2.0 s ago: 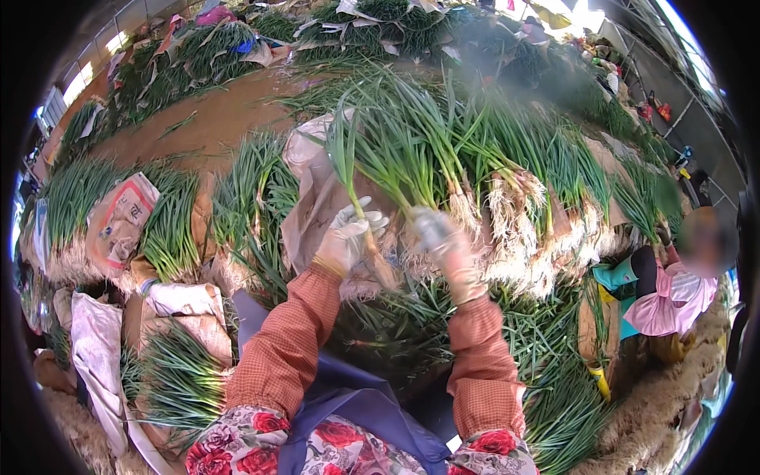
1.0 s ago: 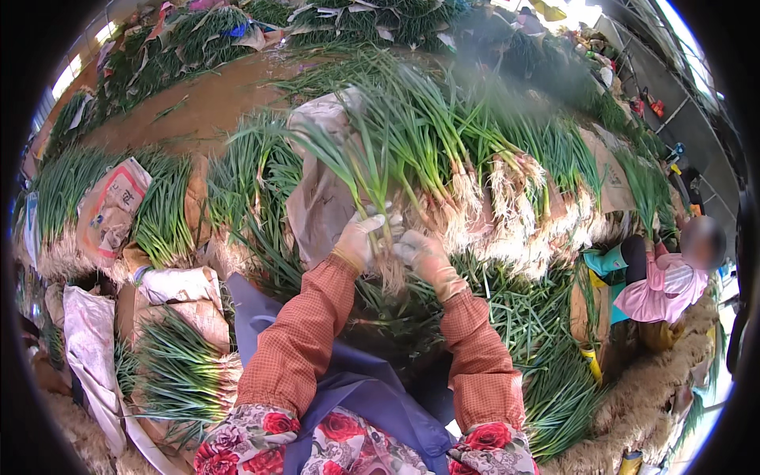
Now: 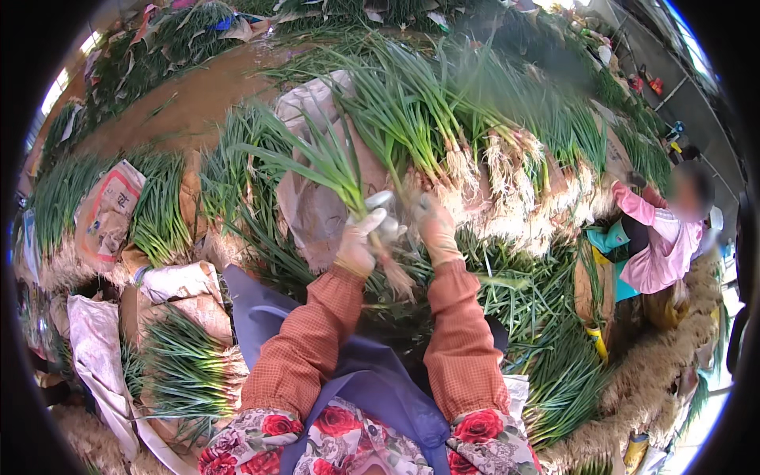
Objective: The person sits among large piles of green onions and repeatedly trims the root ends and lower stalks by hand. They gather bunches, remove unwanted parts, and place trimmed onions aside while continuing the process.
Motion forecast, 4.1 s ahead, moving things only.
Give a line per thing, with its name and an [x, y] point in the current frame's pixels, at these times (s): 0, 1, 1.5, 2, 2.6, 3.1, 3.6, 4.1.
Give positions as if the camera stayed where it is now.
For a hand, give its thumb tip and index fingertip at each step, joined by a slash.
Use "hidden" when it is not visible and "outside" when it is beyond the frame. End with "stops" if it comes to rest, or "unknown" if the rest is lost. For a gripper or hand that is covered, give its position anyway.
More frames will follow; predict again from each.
bunch of green onions: [348, 190] [303, 184] [345, 157] [341, 197] [318, 204] [330, 200] [323, 200] [318, 197]
left hand: [376, 210]/[377, 191] [331, 193]/[339, 172] [381, 188]/[380, 181] [363, 233]/[367, 218] [350, 230]/[352, 213] [368, 224]/[368, 211] [373, 217]/[373, 210] [370, 221]/[363, 213]
right hand: [413, 211]/[420, 201] [440, 185]/[439, 176] [403, 204]/[408, 205] [385, 192]/[390, 195] [416, 213]/[416, 198] [396, 269]/[398, 267] [391, 254]/[390, 246] [446, 266]/[440, 247]

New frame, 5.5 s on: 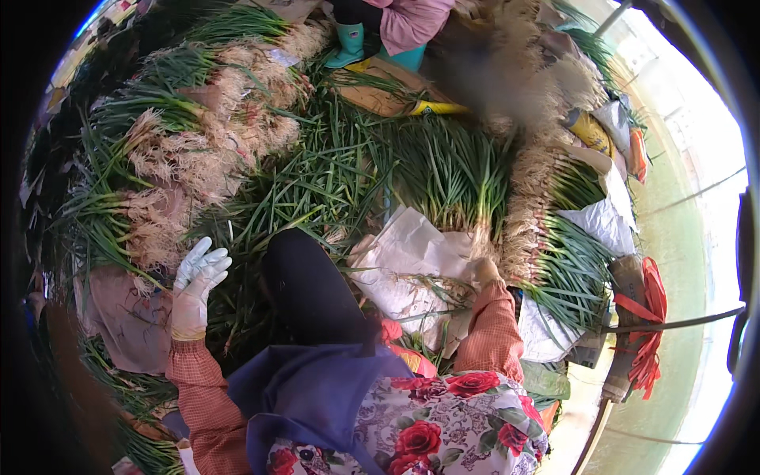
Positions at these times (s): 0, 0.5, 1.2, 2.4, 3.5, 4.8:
bunch of green onions: hidden [146, 287] [111, 345] [126, 325] [145, 328] [147, 325]
left hand: [203, 267]/[205, 243] [134, 347]/[128, 335] [122, 318]/[114, 304] [144, 321]/[138, 311] [165, 319]/[163, 319] [156, 317]/[158, 307]
right hand: [465, 259]/[473, 256] [192, 241]/[183, 235] [157, 254]/[154, 245] [146, 288]/[151, 292] [144, 300]/[148, 291] [168, 292]/[175, 301]

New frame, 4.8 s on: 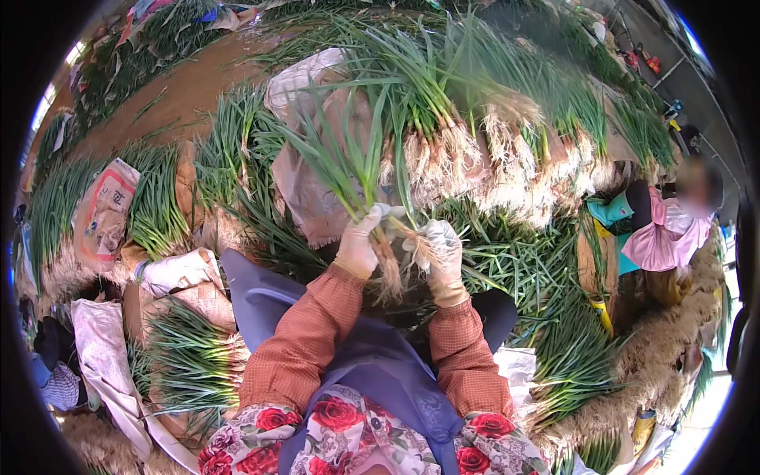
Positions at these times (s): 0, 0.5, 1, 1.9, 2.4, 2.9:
bunch of green onions: [359, 199] [376, 185] [364, 190] [345, 170] [294, 111] [360, 140]
left hand: [375, 209]/[386, 207] [390, 202]/[403, 202] [379, 201]/[394, 201] [366, 170]/[378, 152] [324, 123]/[344, 108] [382, 157]/[384, 144]
right hand: [427, 226]/[417, 234] [405, 242]/[401, 230] [436, 259]/[435, 252] [547, 386]/[549, 386] [465, 121]/[472, 111] [425, 162]/[425, 161]

